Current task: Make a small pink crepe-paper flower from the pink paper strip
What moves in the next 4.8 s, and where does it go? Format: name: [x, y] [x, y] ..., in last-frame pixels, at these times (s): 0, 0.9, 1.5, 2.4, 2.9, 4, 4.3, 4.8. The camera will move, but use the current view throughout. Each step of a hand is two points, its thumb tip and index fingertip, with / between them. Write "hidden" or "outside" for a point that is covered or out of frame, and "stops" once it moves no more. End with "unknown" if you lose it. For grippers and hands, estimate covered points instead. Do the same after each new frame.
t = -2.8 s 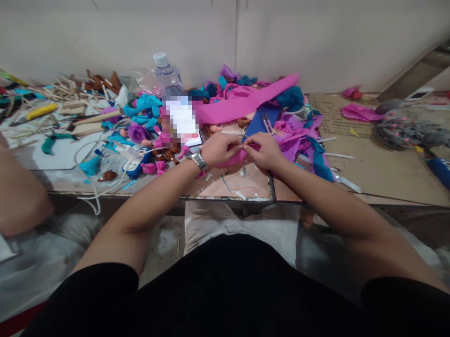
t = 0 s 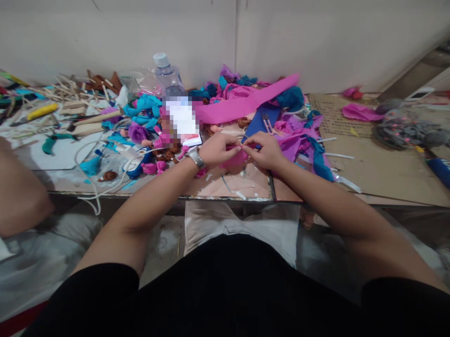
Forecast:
left hand: [242, 149]/[237, 154] [229, 136]/[234, 137] [242, 151]/[238, 154] [242, 149]/[235, 154] [243, 149]/[238, 154] [240, 149]/[239, 150] stops

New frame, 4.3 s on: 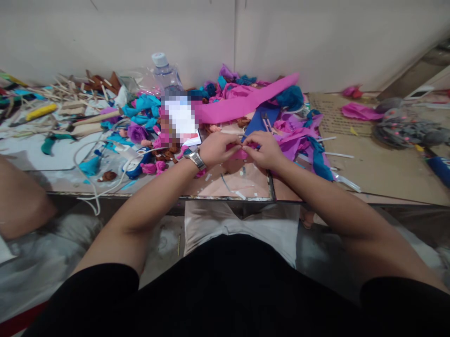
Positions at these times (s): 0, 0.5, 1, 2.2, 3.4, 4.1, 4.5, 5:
pink crepe-paper strip with a twisted edge: [242, 154] [244, 154] [243, 153] [239, 150] [248, 121] [252, 135] [252, 137] [257, 140]
right hand: [243, 148]/[243, 149] [244, 149]/[244, 150] [242, 146]/[244, 148] [241, 148]/[243, 147] [265, 124]/[273, 128] [267, 118]/[273, 108] [261, 126]/[267, 116] unknown

